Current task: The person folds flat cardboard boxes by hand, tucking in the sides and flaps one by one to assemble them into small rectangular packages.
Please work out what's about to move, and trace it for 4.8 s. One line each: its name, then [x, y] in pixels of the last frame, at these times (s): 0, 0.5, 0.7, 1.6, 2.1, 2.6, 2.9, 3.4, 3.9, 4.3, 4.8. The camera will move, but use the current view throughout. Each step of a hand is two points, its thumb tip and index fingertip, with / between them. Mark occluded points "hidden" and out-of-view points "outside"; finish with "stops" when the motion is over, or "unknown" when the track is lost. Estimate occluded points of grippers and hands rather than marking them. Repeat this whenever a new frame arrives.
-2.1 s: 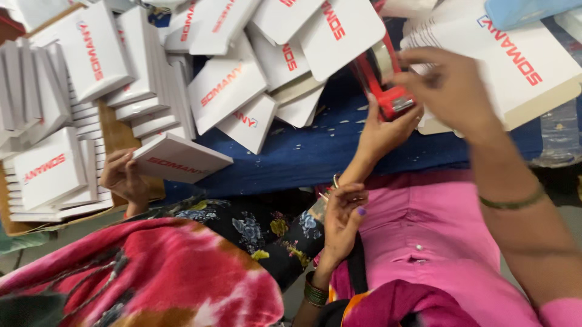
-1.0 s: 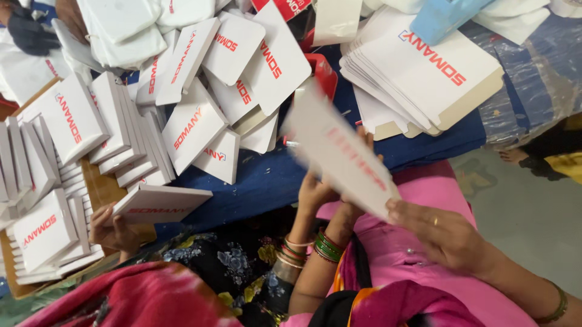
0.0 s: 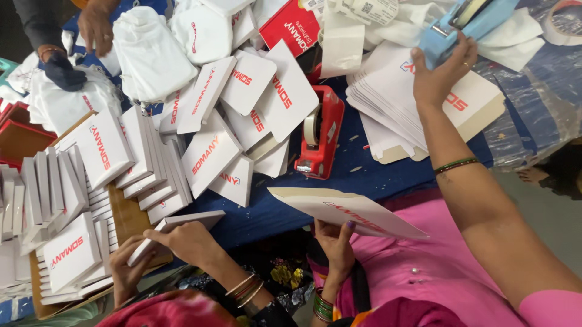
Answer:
white SOMANY cardboard box: [350, 213] [353, 208] [356, 204] [382, 215] [413, 230] [422, 243] [421, 231] [405, 211] [383, 203] [381, 205] [371, 196]
blue tape dispenser: [466, 25] [505, 20] [492, 64] stops
left hand: [351, 219]/[330, 202] [353, 218]/[334, 202] [353, 217]/[336, 200] [369, 229]/[377, 217] [363, 290]/[407, 213] [358, 304]/[440, 226] [377, 293]/[429, 210] [374, 231]/[376, 180] [391, 246]/[360, 186] [364, 212]/[366, 208] [358, 205]/[358, 199]
right hand: [419, 52]/[466, 28] [527, 43]/[527, 17] [568, 47]/[581, 15] [392, 232]/[394, 201] [426, 251]/[399, 244] [449, 269]/[409, 272] [452, 258]/[417, 259] [449, 179]/[415, 156] [411, 222]/[397, 160] [391, 216]/[394, 166] [388, 216]/[390, 194]

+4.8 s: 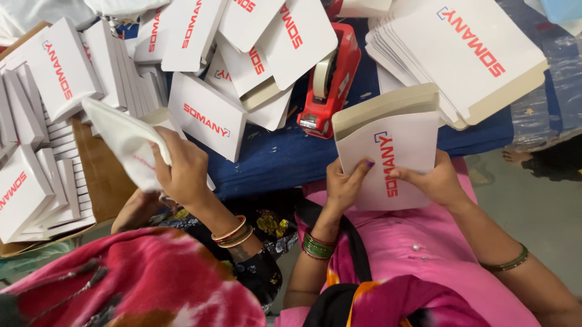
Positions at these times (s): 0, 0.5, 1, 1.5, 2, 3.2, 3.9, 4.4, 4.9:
white SOMANY cardboard box: [387, 153] [401, 131] [394, 170] [398, 183] [398, 183] [413, 176] [374, 231] [373, 234] [367, 232]
red tape dispenser: [330, 82] [330, 82] [330, 82] [330, 82] [330, 82] [330, 82] [346, 71] [360, 72] [354, 75]
left hand: [370, 162]/[370, 157] [368, 178]/[367, 160] [350, 169]/[338, 143] [360, 180]/[357, 172] [368, 176]/[371, 166] [389, 172]/[389, 160] [353, 268]/[353, 264] [354, 252]/[353, 255] [352, 250]/[346, 254]
right hand: [397, 176]/[400, 156] [413, 155]/[420, 128] [422, 169]/[459, 127] [442, 157]/[440, 154] [457, 161]/[445, 157] [456, 165]/[449, 155] [334, 133]/[343, 104] [392, 86]/[387, 90] [397, 101]/[400, 107]

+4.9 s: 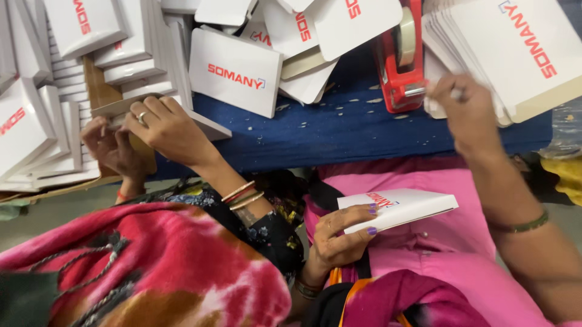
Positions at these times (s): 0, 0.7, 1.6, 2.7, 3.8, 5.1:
white SOMANY cardboard box: [398, 209] [403, 190] [406, 158] [246, 94] stops
white SOMANY cardboard box: [520, 47] [520, 47] [520, 47] [520, 47] [492, 154] [458, 188]
left hand: [375, 229]/[373, 229] [375, 210]/[375, 213] [401, 202]/[407, 197] [335, 182]/[313, 158] [422, 181]/[431, 161] [418, 217]/[450, 176]
right hand: [430, 92]/[431, 99] [507, 204]/[496, 199] [426, 181]/[478, 113] [450, 57]/[468, 24] [493, 179]/[523, 154] [493, 206]/[473, 194]

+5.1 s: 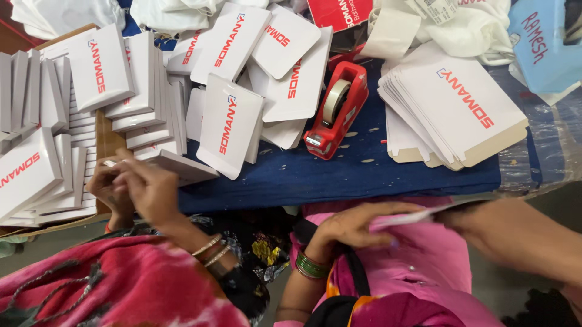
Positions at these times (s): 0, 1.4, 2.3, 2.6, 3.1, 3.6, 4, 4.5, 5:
white SOMANY cardboard box: [423, 215] [397, 167] [380, 184] [374, 173] [380, 205] [392, 205] [394, 205] [392, 206] [398, 205]
left hand: [387, 244]/[413, 204] [363, 185]/[357, 144] [361, 193]/[359, 179] [362, 202]/[358, 183] [351, 201]/[345, 176] [364, 206]/[357, 185] [355, 195]/[360, 186] [362, 191]/[368, 180] [376, 186]/[380, 175]
right hand: [455, 232]/[438, 220] [440, 171]/[411, 134] [410, 226]/[394, 171] [384, 204]/[390, 183] [405, 203]/[427, 172] [426, 196]/[436, 182] [444, 185]/[441, 183] [455, 186]/[446, 185] [443, 191]/[441, 178]

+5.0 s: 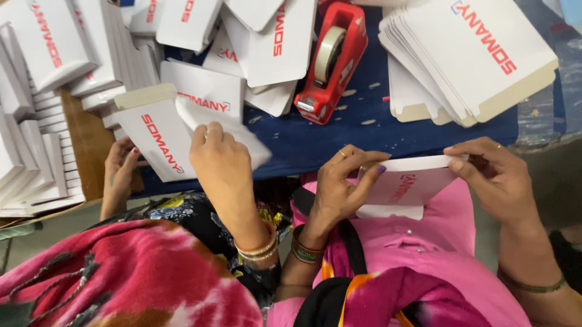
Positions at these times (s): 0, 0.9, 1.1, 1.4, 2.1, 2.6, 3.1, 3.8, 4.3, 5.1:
white SOMANY cardboard box: [405, 183] [409, 184] [401, 185] [367, 207] [367, 202] [363, 204] [367, 212] [374, 182] [369, 185] [393, 111]
red tape dispenser: [330, 64] [330, 64] [330, 64] [330, 64] [353, 60] [346, 77] stops
left hand: [380, 165]/[384, 152] [386, 179]/[387, 168] [378, 189]/[375, 178] [341, 225]/[337, 227] [345, 222]/[340, 225] [342, 221]/[336, 226] [342, 232]/[332, 240] [376, 216]/[372, 221] [374, 217]/[367, 226] [317, 198]/[294, 173]
right hand: [454, 163]/[453, 149] [452, 178]/[447, 166] [440, 175]/[439, 165] [365, 128]/[376, 96] [393, 72]/[387, 75] [409, 98]/[406, 104] [446, 148]/[448, 146] [409, 211]/[405, 203] [392, 200]/[417, 151] [399, 130]/[408, 92]

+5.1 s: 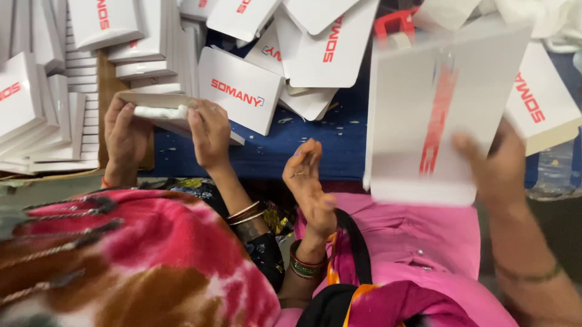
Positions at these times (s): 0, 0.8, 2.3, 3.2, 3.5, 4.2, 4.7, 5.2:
white SOMANY cardboard box: [441, 114] [317, 1] stops
white SOMANY cardboard box: [538, 100] [508, 127] [467, 210] [420, 179] [431, 181] [420, 169] [412, 156] [417, 162]
left hand: [351, 185]/[336, 154] [382, 191]/[380, 173] [297, 184]/[312, 138] [220, 122]/[212, 73] [402, 176]/[410, 137] [407, 203]/[395, 158] [384, 168]/[382, 154] [395, 181]/[391, 161]
right hand: [445, 131]/[456, 100] [493, 183]/[496, 161] [466, 246]/[430, 230] [507, 238]/[495, 155] [483, 187]/[437, 143] [413, 202]/[419, 175] [412, 182]/[418, 153] [400, 205]/[405, 185]

